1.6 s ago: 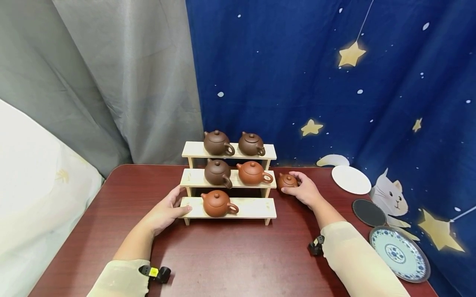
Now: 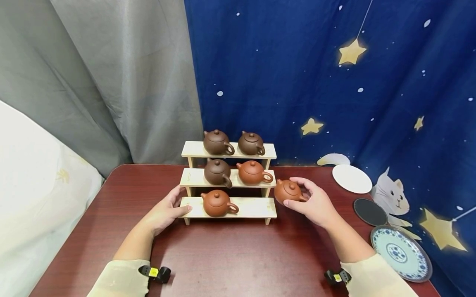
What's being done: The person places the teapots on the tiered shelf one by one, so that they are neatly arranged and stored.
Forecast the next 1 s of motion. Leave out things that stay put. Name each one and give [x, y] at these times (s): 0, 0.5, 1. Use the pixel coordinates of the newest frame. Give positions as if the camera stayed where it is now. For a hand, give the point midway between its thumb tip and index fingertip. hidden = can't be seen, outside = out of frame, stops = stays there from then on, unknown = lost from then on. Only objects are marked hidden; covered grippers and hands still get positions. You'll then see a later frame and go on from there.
reddish-brown clay teapot: [288, 192] [275, 198] [263, 202]
right hand: [283, 191] [269, 198] [258, 202]

